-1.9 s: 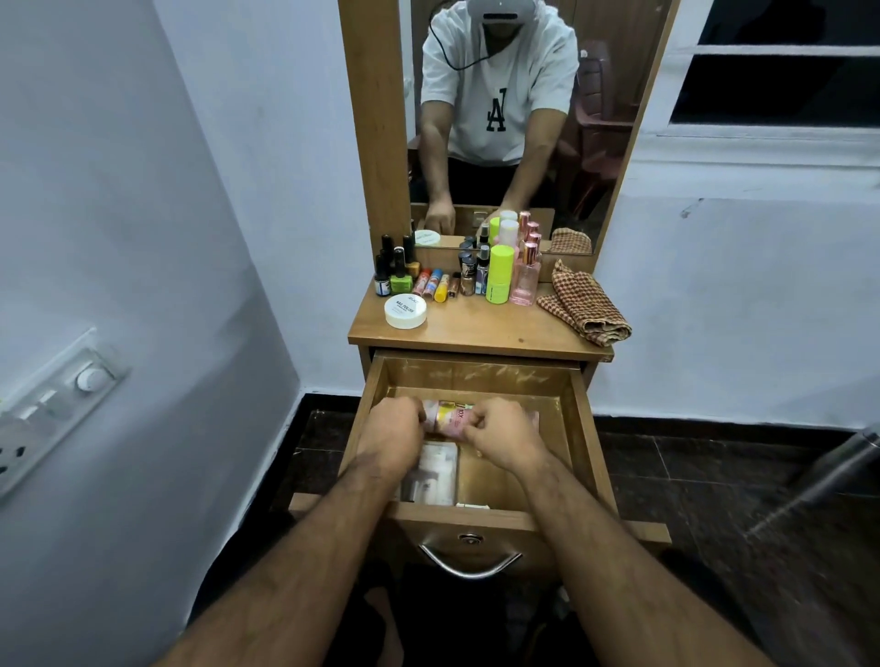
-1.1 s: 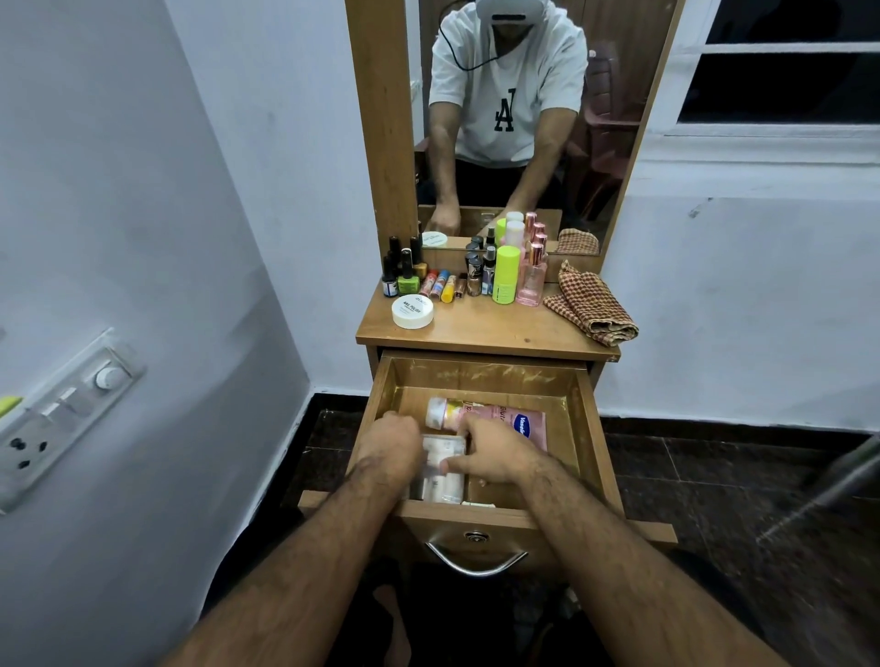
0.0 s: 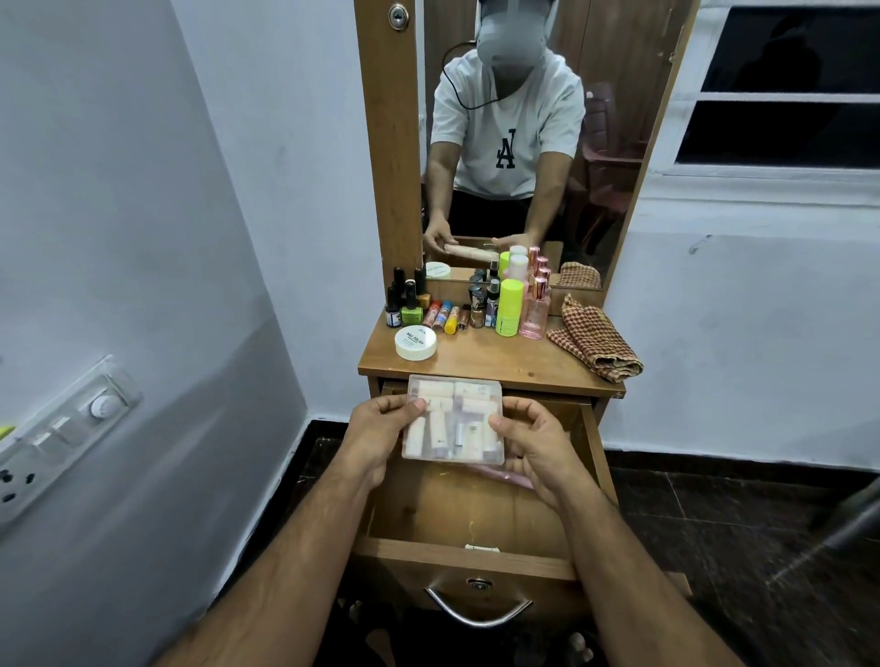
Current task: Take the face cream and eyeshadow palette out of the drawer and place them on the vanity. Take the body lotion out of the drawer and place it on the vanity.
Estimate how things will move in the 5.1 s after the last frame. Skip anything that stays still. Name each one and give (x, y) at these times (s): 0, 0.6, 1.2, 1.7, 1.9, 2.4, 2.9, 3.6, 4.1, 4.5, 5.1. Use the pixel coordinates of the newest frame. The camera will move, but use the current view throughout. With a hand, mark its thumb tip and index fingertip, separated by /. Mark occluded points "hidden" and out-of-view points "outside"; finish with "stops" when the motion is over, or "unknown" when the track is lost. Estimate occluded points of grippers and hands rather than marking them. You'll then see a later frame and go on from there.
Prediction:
clear plastic eyeshadow palette: (454, 419) (482, 362) (431, 351) (411, 346) (410, 347) (421, 350) stops
round white face cream jar: (415, 342) (421, 340) (380, 325) (373, 328) (381, 330) (409, 331) stops
pink body lotion tube: (500, 474) (500, 474) (500, 474) (500, 474) (500, 474) (500, 474) (500, 474) (479, 457) (513, 419) (528, 367) (507, 344)
left hand: (425, 402)/(423, 403) (437, 344)/(406, 313) (400, 332)/(370, 308) (396, 338)/(363, 311) (399, 339)/(369, 310) (426, 343)/(401, 307) (434, 332)/(423, 321) (437, 428)/(435, 435) (483, 432)/(476, 432) (488, 386)/(485, 375) (472, 328)/(471, 324)
right hand: (487, 420)/(494, 404) (510, 377)/(525, 365) (461, 358)/(474, 353) (424, 360)/(446, 352) (419, 373)/(446, 352) (439, 357)/(465, 330) (484, 377)/(483, 378) (471, 479)/(480, 442) (488, 426)/(518, 394) (547, 343)/(548, 354) (532, 348)/(553, 351)

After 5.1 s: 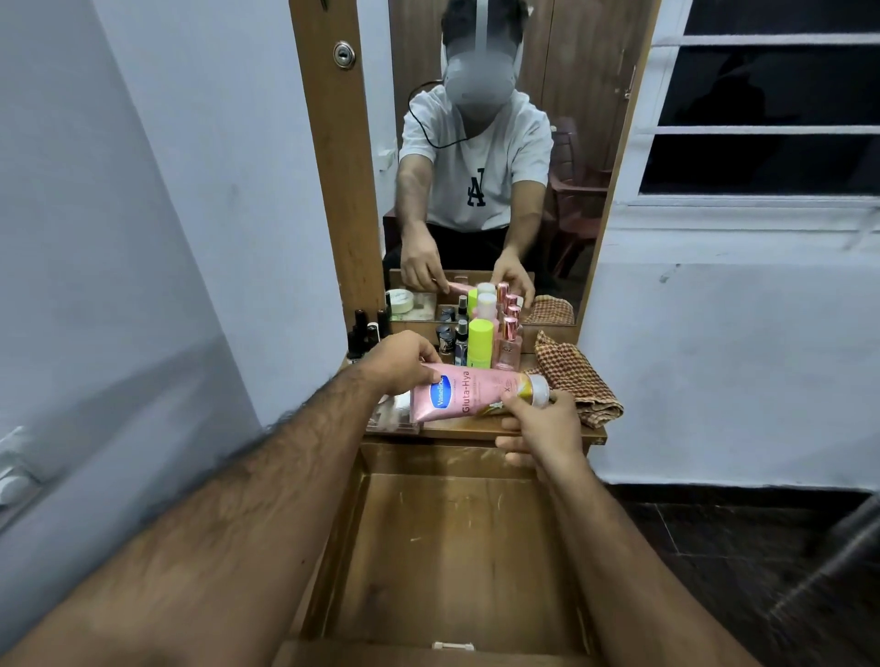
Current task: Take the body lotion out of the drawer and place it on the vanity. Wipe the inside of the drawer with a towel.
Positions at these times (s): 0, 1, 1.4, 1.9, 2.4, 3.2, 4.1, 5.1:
red and beige checkered towel: (577, 377) (577, 377) (577, 377) (577, 377) (577, 377) (573, 370) (571, 397) (479, 518)
left hand: (439, 375)/(438, 369) (466, 395)/(459, 363) (462, 400)/(466, 362) (450, 558)/(451, 552) (485, 550)/(488, 525) (584, 381)/(582, 381) (568, 383)/(569, 396) (454, 515)/(453, 505)
right hand: (504, 393)/(527, 395) (501, 387)/(528, 391) (509, 395)/(538, 390) (483, 551)/(501, 555) (511, 542)/(525, 530) (585, 374)/(601, 388) (591, 406)/(592, 405) (476, 526)/(478, 506)

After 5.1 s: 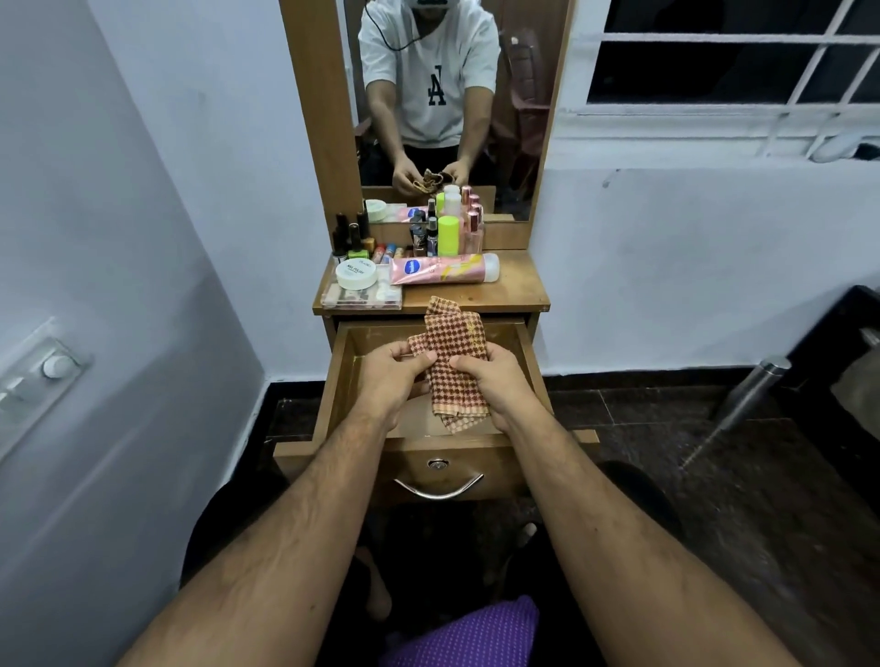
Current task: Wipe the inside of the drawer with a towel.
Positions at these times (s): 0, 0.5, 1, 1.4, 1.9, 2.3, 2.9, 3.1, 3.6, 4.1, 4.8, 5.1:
red and beige checkered towel: (452, 363) (462, 353) (460, 370) (433, 374) (349, 344) (345, 397) (342, 340) (350, 380) (356, 432) (351, 430) (429, 435) (394, 437)
left hand: (433, 354)/(432, 349) (451, 355)/(447, 348) (365, 370)/(355, 369) (315, 355)/(323, 366) (280, 343)/(307, 362) (270, 349)/(289, 357) (275, 349)/(295, 360) (271, 350)/(295, 360) (300, 348)/(323, 353) (333, 385)/(329, 386) (349, 400)/(336, 382) (349, 397)/(339, 381)
right hand: (450, 361)/(451, 351) (459, 349)/(461, 344) (458, 364)/(458, 361) (432, 371)/(432, 364) (362, 352)/(348, 327) (349, 401)/(329, 374) (360, 354)/(337, 326) (352, 378)/(334, 353) (385, 437)/(360, 450) (367, 436)/(349, 444) (418, 427)/(414, 446) (369, 423)/(371, 449)

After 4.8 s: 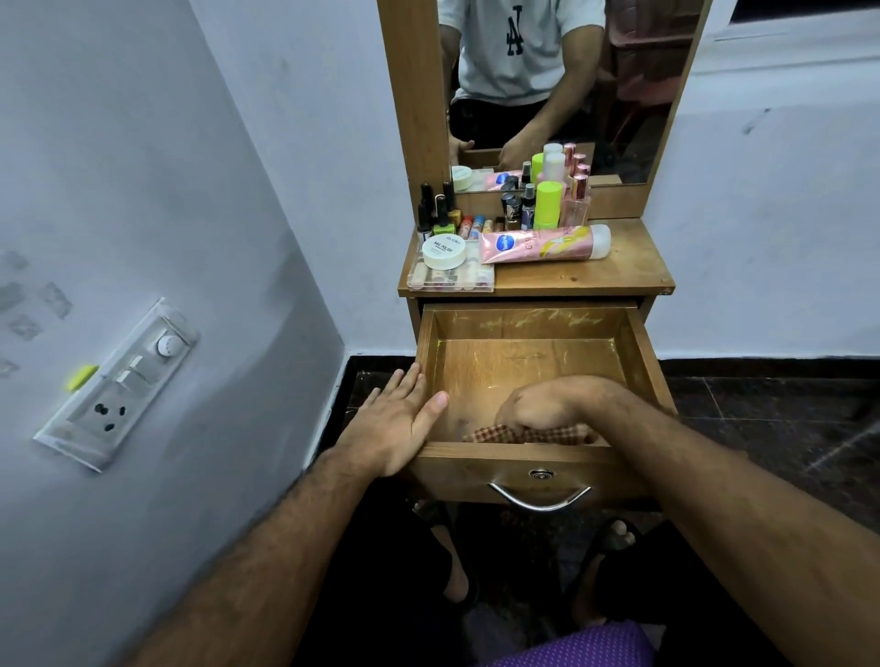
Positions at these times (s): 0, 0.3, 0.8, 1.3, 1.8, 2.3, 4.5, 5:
red and beige checkered towel: (525, 435) (487, 435) (583, 438) (484, 428) (445, 360) (455, 429) hidden hidden
left hand: (441, 394)/(423, 369) (441, 391)/(427, 369) (439, 398)/(424, 367) (441, 371)/(435, 354) (438, 378)/(433, 353) (435, 374)/(431, 356) (420, 357)/(436, 373) (419, 362)/(436, 379)
right hand: (514, 425)/(508, 444) (461, 419)/(461, 445) (551, 428)/(549, 446) (485, 423)/(470, 418) (433, 347)/(445, 331) (441, 409)/(430, 403) unknown

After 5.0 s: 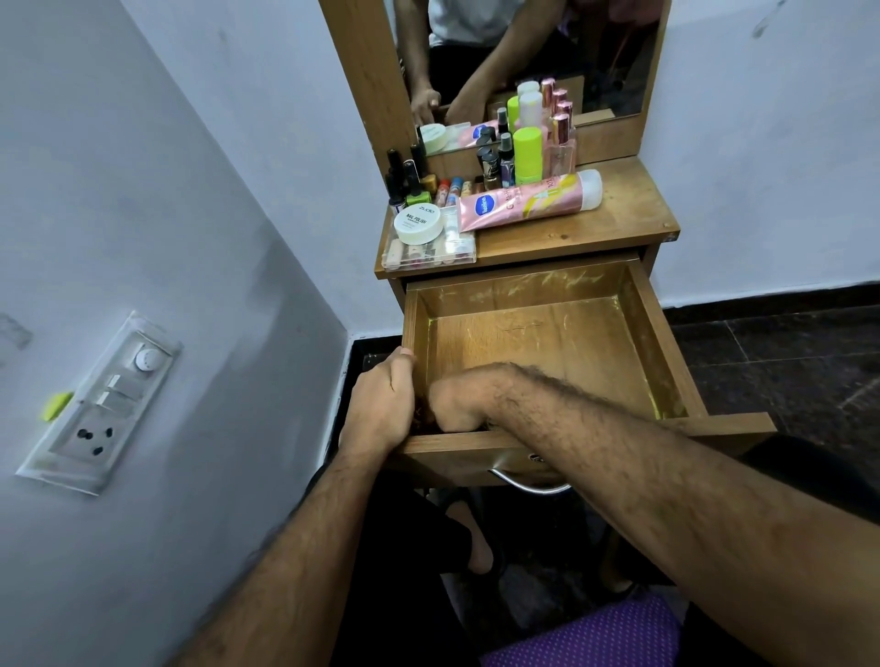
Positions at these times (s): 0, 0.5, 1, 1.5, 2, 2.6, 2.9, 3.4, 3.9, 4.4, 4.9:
red and beige checkered towel: hidden (546, 411) (577, 411) (546, 411) (589, 397) (637, 381) (625, 377) (594, 303) (639, 367) (624, 305) (643, 272)
left hand: (399, 349)/(423, 364) (424, 353)/(423, 353) (495, 410)/(477, 389) (496, 413)/(471, 387) (495, 412)/(462, 375) (518, 399)/(491, 370) (514, 396)/(488, 371) (517, 396)/(490, 379) stops

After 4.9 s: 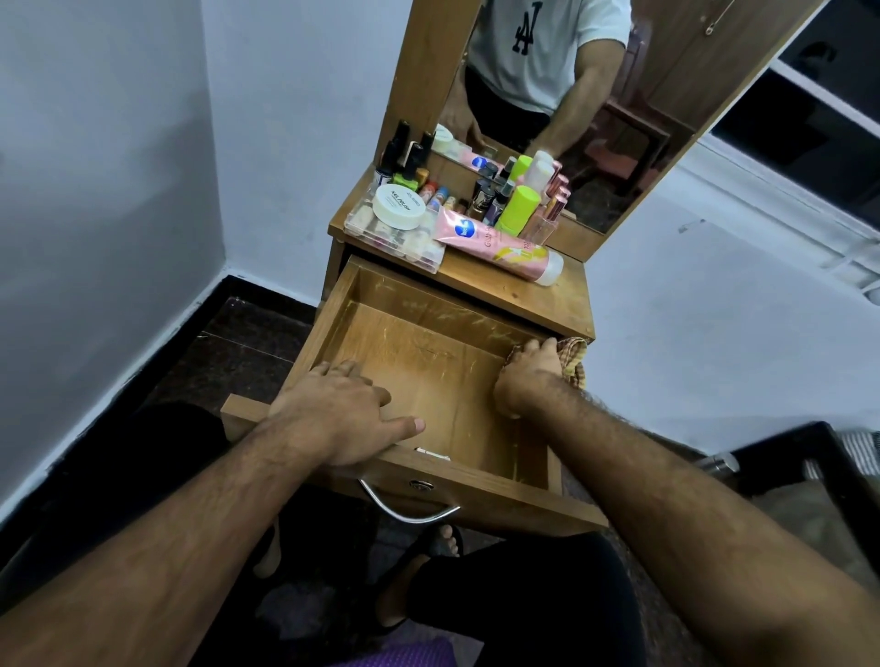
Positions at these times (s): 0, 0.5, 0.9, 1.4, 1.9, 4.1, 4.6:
red and beige checkered towel: (557, 358) (564, 405) (504, 395) (518, 432) (485, 379) hidden hidden
left hand: (423, 420)/(391, 394) (424, 420)/(391, 393) (426, 420)/(389, 395) (428, 409)/(389, 395) (426, 403)/(389, 394) (423, 406)/(393, 403) (383, 330)/(354, 272)
right hand: (514, 403)/(514, 365) (516, 451)/(510, 439) (509, 396)/(512, 392) (499, 417)/(485, 416) (497, 374)/(504, 353) unknown

